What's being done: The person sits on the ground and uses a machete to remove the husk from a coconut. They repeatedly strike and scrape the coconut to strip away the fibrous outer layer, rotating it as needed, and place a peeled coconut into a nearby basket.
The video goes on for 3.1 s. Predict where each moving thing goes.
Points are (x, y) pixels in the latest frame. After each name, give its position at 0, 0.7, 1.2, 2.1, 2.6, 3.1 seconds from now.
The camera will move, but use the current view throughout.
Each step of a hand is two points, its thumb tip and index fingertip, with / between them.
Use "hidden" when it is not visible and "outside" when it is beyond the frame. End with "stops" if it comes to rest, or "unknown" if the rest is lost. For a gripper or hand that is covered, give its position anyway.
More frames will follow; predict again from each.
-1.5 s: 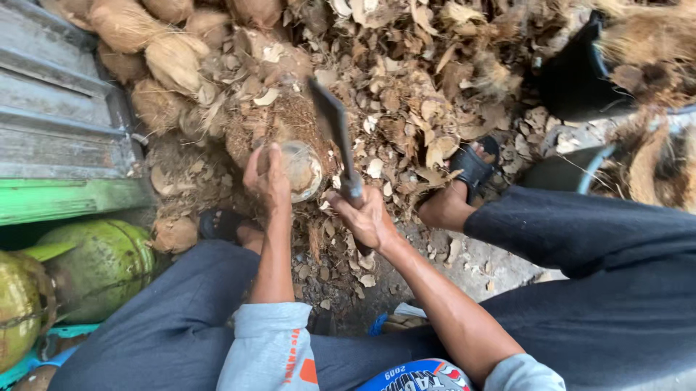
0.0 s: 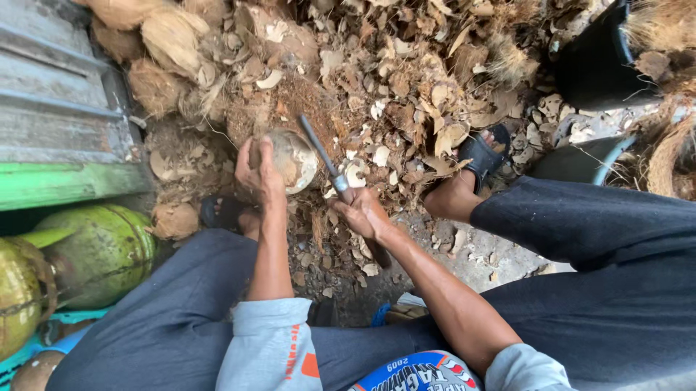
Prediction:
machete: (338, 180) (346, 163) (342, 183) (338, 162) (349, 176) (356, 166)
left hand: (264, 140)/(250, 136) (259, 137)/(248, 138) (265, 134)/(255, 144) (257, 132)/(253, 144) (258, 152)/(245, 144) (264, 143)/(266, 148)
right hand: (330, 201)/(348, 208) (339, 190)/(349, 193) (340, 196)/(346, 202) (334, 191)/(347, 202) (342, 187)/(349, 186) (345, 187)/(355, 193)

